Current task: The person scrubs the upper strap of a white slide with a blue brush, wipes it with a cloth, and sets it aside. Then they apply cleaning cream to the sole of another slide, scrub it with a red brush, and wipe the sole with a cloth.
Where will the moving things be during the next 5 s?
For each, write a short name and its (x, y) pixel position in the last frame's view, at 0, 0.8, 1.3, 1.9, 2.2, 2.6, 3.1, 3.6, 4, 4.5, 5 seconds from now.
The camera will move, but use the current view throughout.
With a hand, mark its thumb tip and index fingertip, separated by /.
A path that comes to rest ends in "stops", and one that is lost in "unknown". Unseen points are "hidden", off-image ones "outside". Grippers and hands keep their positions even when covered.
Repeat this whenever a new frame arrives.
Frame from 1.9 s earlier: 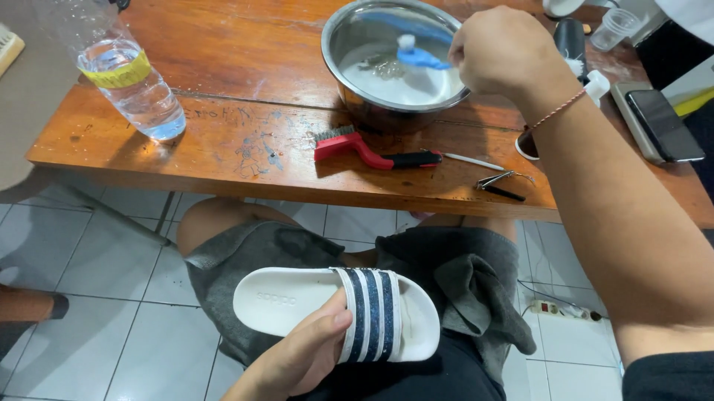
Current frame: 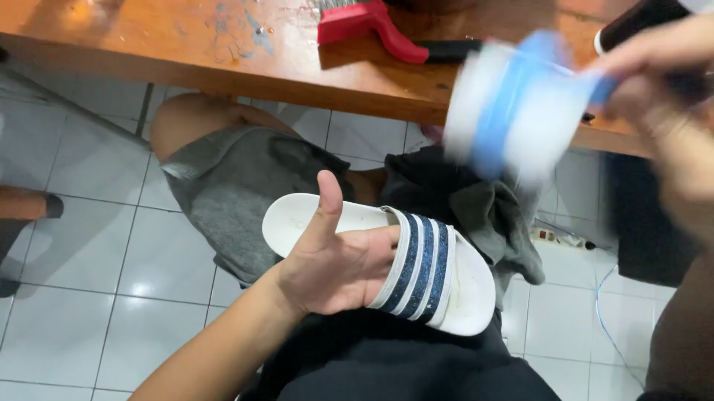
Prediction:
white slide with navy stripes: (385, 262) (410, 280) (417, 280) (424, 285) (430, 284) (433, 287) (432, 289) (436, 290) (436, 290) (437, 286) (437, 293)
blue brush: (580, 84) (525, 205) (525, 222) (559, 200) (509, 259) (511, 263) (567, 207) (509, 280) (518, 264) (524, 252) (559, 224)
left hand: (318, 180)/(458, 240) (350, 210)/(482, 259) (362, 209)/(486, 270) (381, 222)/(488, 276) (387, 226)/(488, 285) (390, 229)/(487, 284) (384, 221)/(485, 268) (391, 224)/(492, 283) (396, 219)/(489, 282) (398, 222)/(483, 284) (393, 221)/(487, 274)
right hand: (614, 77)/(590, 83) (466, 222)/(492, 226) (477, 224)/(476, 249) (469, 245)/(495, 254) (454, 285)/(478, 285) (454, 289)/(475, 287) (491, 217)/(520, 220) (451, 304)/(469, 298) (457, 278)/(481, 281) (469, 263)/(493, 270) (494, 233)/(514, 234)

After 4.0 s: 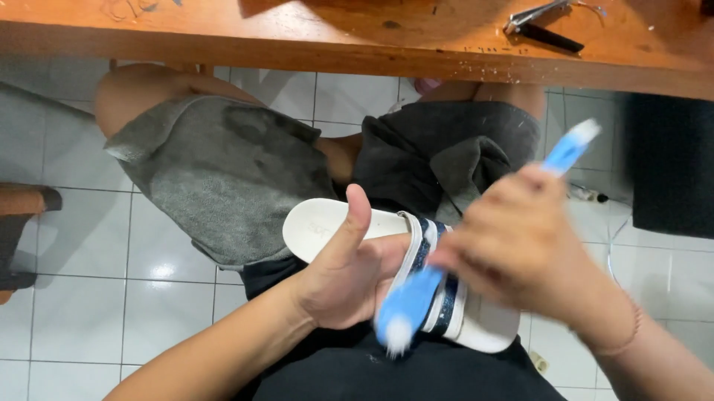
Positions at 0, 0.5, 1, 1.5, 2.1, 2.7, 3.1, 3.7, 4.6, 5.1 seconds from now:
blue brush: (485, 236) (493, 222) (538, 185) (491, 260) (481, 253) (494, 251) (517, 239) (530, 228) (530, 197) (598, 118)
left hand: (353, 192)/(466, 254) (353, 196)/(458, 256) (347, 196)/(465, 245) (353, 207)/(465, 259) (362, 202)/(455, 274) (367, 206)/(458, 272) (373, 207)/(441, 283) (356, 196)/(462, 265) (360, 212)/(466, 260) (308, 202)/(444, 232)
right hand: (425, 254)/(453, 255) (438, 236)/(467, 242) (469, 199)/(492, 199) (435, 277)/(456, 267) (421, 277)/(445, 272) (425, 280)/(454, 274) (433, 262)/(465, 265) (468, 231)/(493, 234) (445, 245)/(475, 241) (583, 88)/(604, 91)

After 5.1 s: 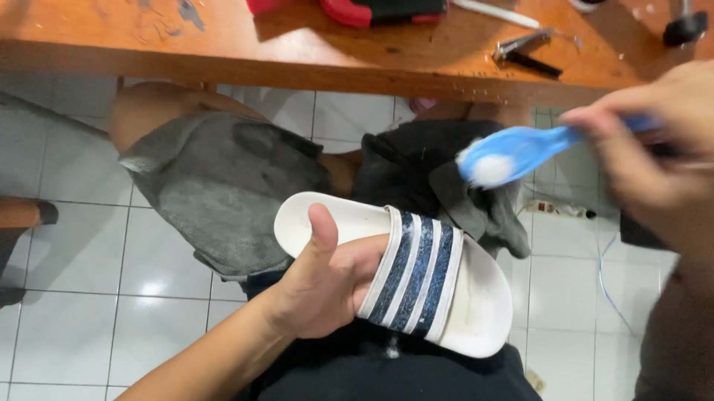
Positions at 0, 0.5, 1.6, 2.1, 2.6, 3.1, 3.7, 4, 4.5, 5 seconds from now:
white slide with navy stripes: (396, 271) (265, 181) (325, 211) (351, 208) (350, 211) (352, 185) (321, 201) (315, 198) (340, 179) (352, 178)
small grey cloth: (482, 212) (482, 212) (418, 263) (379, 206) (390, 200) (437, 298) (376, 214) (505, 235) (491, 267) (440, 281)
left hand: (317, 205)/(441, 237) (158, 172)/(320, 139) (234, 189)/(382, 175) (302, 209)/(407, 188) (325, 227)/(427, 194) (223, 170)/(380, 143) (320, 322)/(410, 213) (289, 357)/(407, 171) (180, 207)/(371, 132) (209, 201)/(380, 148)

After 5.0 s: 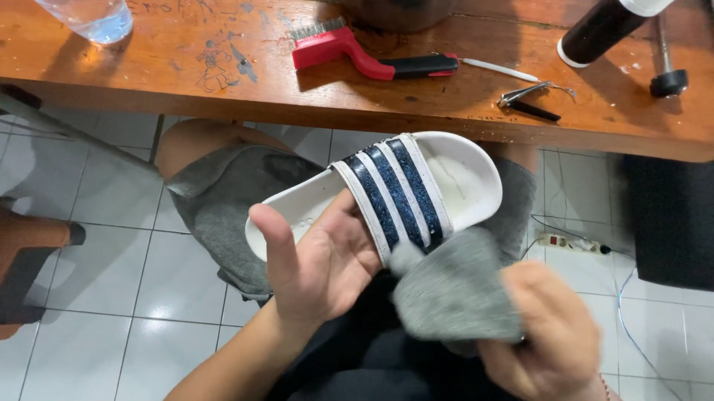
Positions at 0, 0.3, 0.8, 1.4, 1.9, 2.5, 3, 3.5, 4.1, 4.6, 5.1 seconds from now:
white slide with navy stripes: (377, 200) (384, 185) (382, 191) (404, 180) (446, 203) (452, 205) (530, 120) outside outside outside outside
small grey cloth: (457, 290) (384, 267) (391, 284) (498, 243) (468, 281) (468, 269) (468, 260) (461, 231) (453, 232) (463, 230) (473, 238)
left hand: (257, 217)/(400, 176) (230, 198)/(389, 162) (206, 195)/(364, 139) (217, 164)/(389, 121) (260, 177)/(442, 145) (563, 322)/(552, 256) (426, 297)/(417, 283) (481, 302)/(477, 290) (474, 272)/(483, 247) (456, 256)/(453, 277) (484, 291)/(491, 247)
right hand: (468, 302)/(468, 282) (413, 269)/(418, 257) (392, 289)/(394, 268) (499, 266)/(517, 244) (480, 266)/(469, 249) (563, 270)/(526, 231) (600, 251)/(579, 221) (651, 150)/(648, 102) (668, 109)/(672, 49) (655, 90)/(657, 32) (659, 84)/(661, 26)

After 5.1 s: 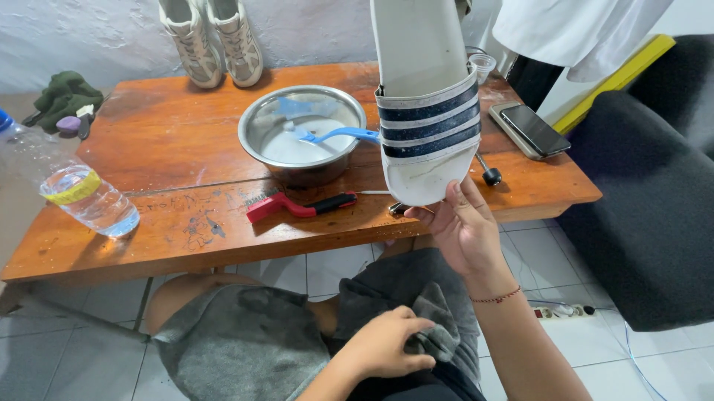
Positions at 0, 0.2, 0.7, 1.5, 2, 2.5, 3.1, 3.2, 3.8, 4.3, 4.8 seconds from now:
white slide with navy stripes: (426, 95) (425, 100) (389, 99) (378, 94) (384, 57) outside (301, 16) (305, 19) (323, 19) (326, 24) (341, 59)
small grey cloth: (435, 323) (422, 329) stops
left hand: (433, 359)/(434, 320) (400, 255)/(396, 253) (377, 113)/(377, 108) (369, 190)/(349, 155) (348, 129)/(346, 101) (281, 6)/outside (238, 4)/outside (238, 4)/outside (235, 42)/(233, 36) (236, 49)/(235, 43) (234, 51)/(234, 46)
right hand: (454, 186)/(441, 159) (454, 192)/(441, 164) (434, 199)/(423, 167) (424, 197)/(414, 165) (420, 33)/(423, 18) outside outside (320, 0)/outside (338, 6)/outside (342, 12)/(341, 8) (336, 42)/(331, 42)

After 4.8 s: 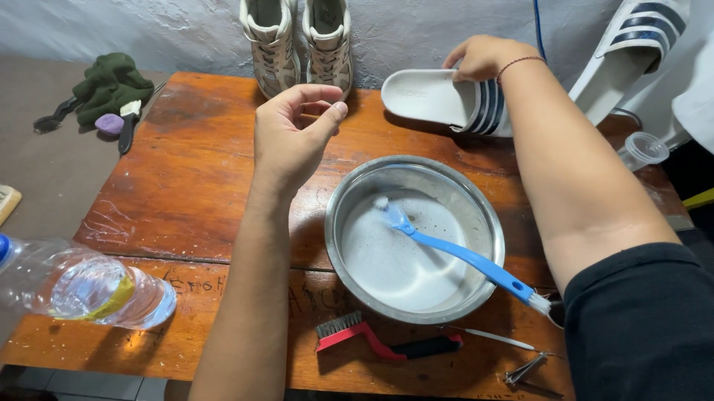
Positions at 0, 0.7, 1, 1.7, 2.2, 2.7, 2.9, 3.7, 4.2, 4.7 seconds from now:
white slide with navy stripes: (627, 58) (627, 58) (624, 64) (662, 51) outside hidden hidden outside outside outside
left hand: (341, 107)/(342, 98) (336, 112)/(334, 97) (440, 180)/(448, 149) (638, 200)/(655, 179) outside unknown
right hand: (453, 77)/(444, 72) (543, 35)/(580, 43) (646, 37)/(657, 22) (628, 44)/(641, 5) outside unknown

